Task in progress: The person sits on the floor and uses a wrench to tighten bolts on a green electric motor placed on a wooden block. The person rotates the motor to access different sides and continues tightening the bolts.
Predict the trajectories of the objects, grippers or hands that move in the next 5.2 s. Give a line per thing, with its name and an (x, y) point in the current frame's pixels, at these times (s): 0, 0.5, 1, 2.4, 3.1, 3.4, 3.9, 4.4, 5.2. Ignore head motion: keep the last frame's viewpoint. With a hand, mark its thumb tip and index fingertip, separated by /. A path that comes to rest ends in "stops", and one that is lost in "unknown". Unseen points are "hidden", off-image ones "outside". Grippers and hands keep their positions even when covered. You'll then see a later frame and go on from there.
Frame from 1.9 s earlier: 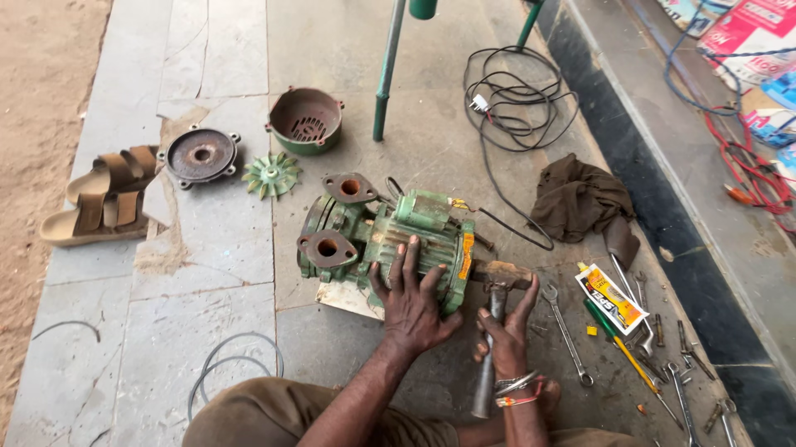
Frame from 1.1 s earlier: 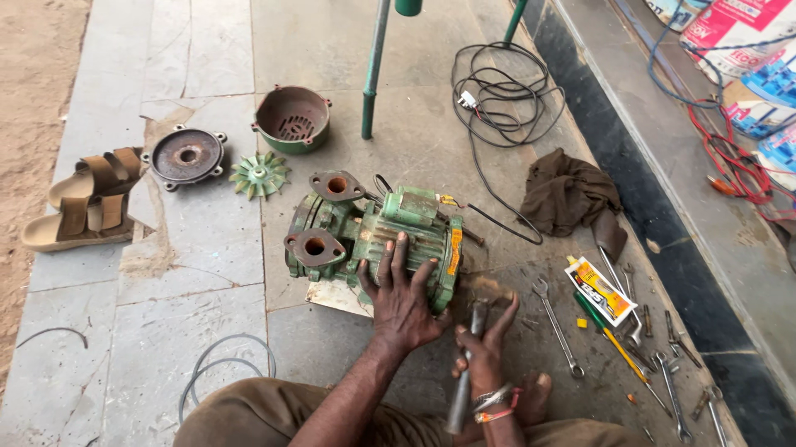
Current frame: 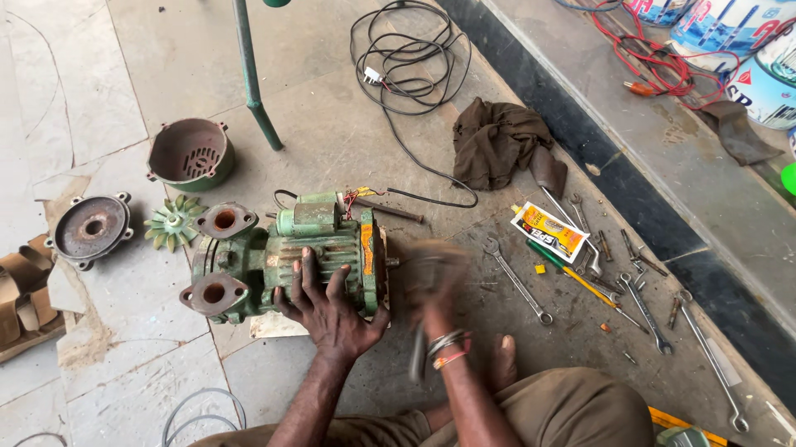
metal-handled hammer: (425, 298) (418, 295) (426, 277) (475, 306) (441, 312) (463, 300) (470, 289) stops
right hand: (410, 292)/(461, 246) (410, 285)/(461, 238) (408, 281)/(450, 225) (454, 305)/(509, 266) (423, 314)/(468, 256) (451, 275)/(500, 258) (401, 275)/(399, 283) (397, 269)/(402, 275) (406, 254)/(407, 283)

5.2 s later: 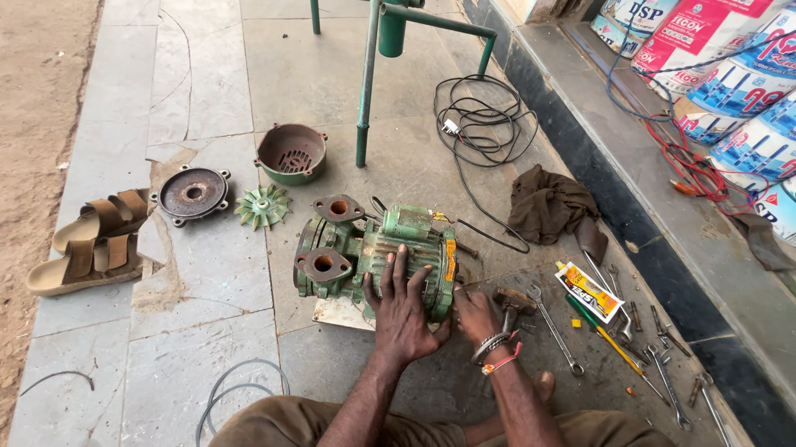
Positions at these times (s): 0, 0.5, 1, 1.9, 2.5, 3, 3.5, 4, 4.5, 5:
green electric pump motor: (378, 262) (377, 259) (378, 256) (396, 246) (408, 247) (388, 245) (374, 259) (373, 252) stops
small open-ended wrench: (632, 350) (632, 350) (632, 350) (632, 350) (621, 344) (639, 365) (530, 261) (472, 248) (457, 221) (479, 242)
left hand: (449, 318)/(422, 266) (443, 316)/(423, 268) (447, 311)/(422, 267) (427, 303)/(397, 265) (426, 302)/(385, 253) (442, 305)/(415, 252) (439, 243)/(441, 225) (433, 222)/(428, 185) stops
right hand: (457, 283)/(452, 310) (472, 256)/(469, 266) (451, 242)/(453, 240) (712, 412)/(707, 397) (629, 361)/(631, 354) (629, 387)/(635, 371) (522, 258)/(513, 257) (463, 243)/(464, 243) (451, 217)/(452, 233) (468, 236)/(465, 237)

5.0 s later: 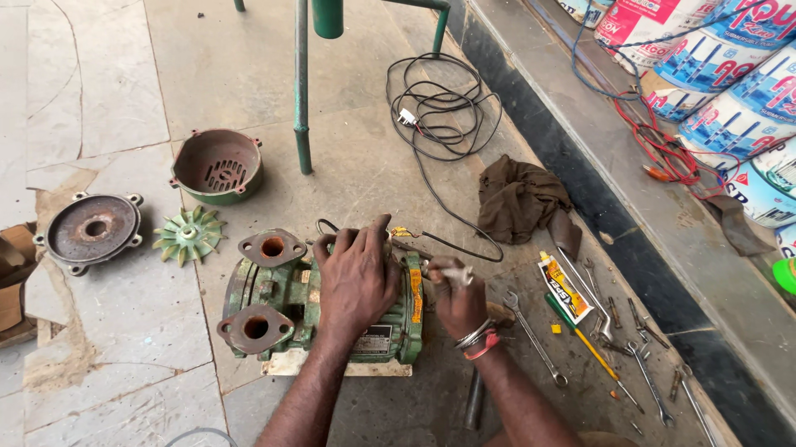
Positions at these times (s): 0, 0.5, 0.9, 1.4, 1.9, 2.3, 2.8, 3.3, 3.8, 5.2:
small open-ended wrench: (449, 273) (435, 237) (442, 276) (455, 243) (441, 232) (479, 255) (463, 276) (440, 279) (418, 233) (437, 287)
right hand: (436, 267)/(433, 265) (424, 231)/(423, 245) (427, 268)/(427, 265) (435, 248)/(430, 250) (423, 245)/(423, 250) (477, 263)/(456, 261) (452, 273)/(444, 268) (428, 272)/(425, 268) (408, 232)/(412, 248) (441, 288)/(436, 281)

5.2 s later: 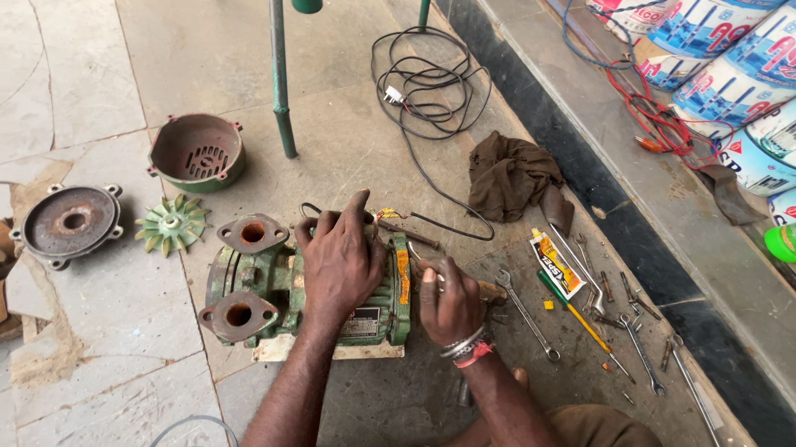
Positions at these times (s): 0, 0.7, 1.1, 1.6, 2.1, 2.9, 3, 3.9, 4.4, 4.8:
small open-ended wrench: (427, 267) (417, 211) (479, 209) (441, 359) (439, 332) (431, 354) (429, 353) (422, 356) (445, 294) (455, 322)
left hand: (374, 239)/(358, 189) (374, 239)/(363, 192) (377, 238)/(370, 192) (389, 335)/(411, 278) (386, 342)/(392, 311) (391, 325)/(393, 316) stops
right hand: (430, 267)/(425, 261) (414, 186)/(416, 209) (487, 193)/(471, 204) (438, 365)/(439, 354) (436, 333)/(427, 324) (423, 356)/(424, 346) (421, 357)/(422, 345) (423, 362)/(413, 353) (428, 296)/(422, 294) (446, 317)/(437, 306)

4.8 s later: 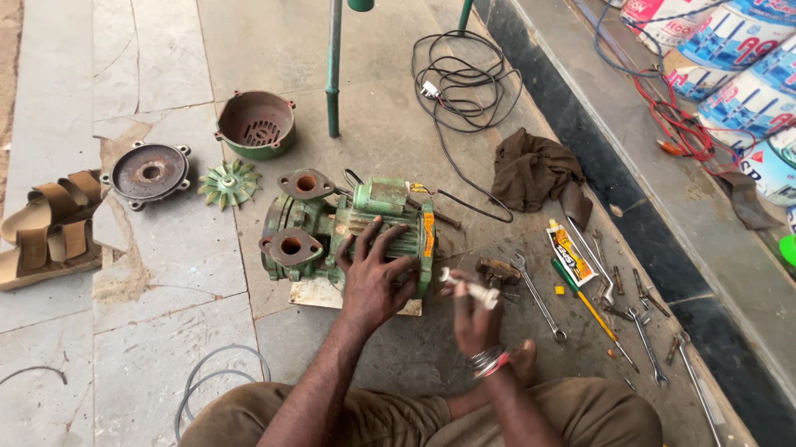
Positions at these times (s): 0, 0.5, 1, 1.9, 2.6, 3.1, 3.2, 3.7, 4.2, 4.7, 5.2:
small open-ended wrench: (469, 287) (440, 311) (448, 301) (443, 305) (479, 259) (455, 310) (446, 311) (439, 305) (462, 243) (454, 299) (437, 309)
right hand: (462, 281)/(454, 273) (433, 306)/(434, 293) (436, 287)/(436, 282) (432, 296)/(434, 286) (465, 257)/(456, 256) (454, 318)/(447, 308) (443, 316)/(438, 307) (436, 306)/(432, 304) (452, 229)/(449, 245) (442, 298)/(448, 295) (421, 319)/(432, 299)

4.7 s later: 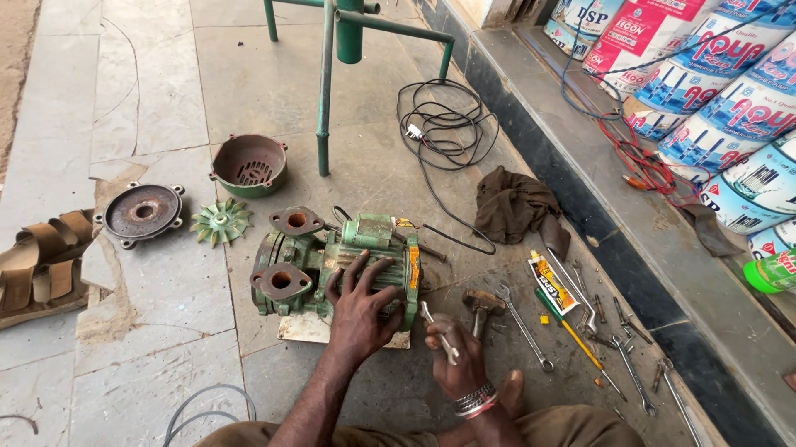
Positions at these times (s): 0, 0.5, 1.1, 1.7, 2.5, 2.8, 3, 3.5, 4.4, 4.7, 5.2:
small open-ended wrench: (439, 333) (423, 344) (437, 322) (450, 298) (437, 324) (439, 297) (437, 313) (441, 273) (414, 351) (418, 347) (438, 291)
right hand: (428, 332)/(433, 328) (408, 354)/(418, 334) (431, 307)/(423, 316) (449, 275)/(440, 298) (439, 322)/(427, 319) (437, 287)/(429, 307) (437, 299)/(429, 314) (438, 252)/(433, 273) (405, 359)/(406, 345) (410, 354)/(409, 347) (425, 272)/(426, 299)

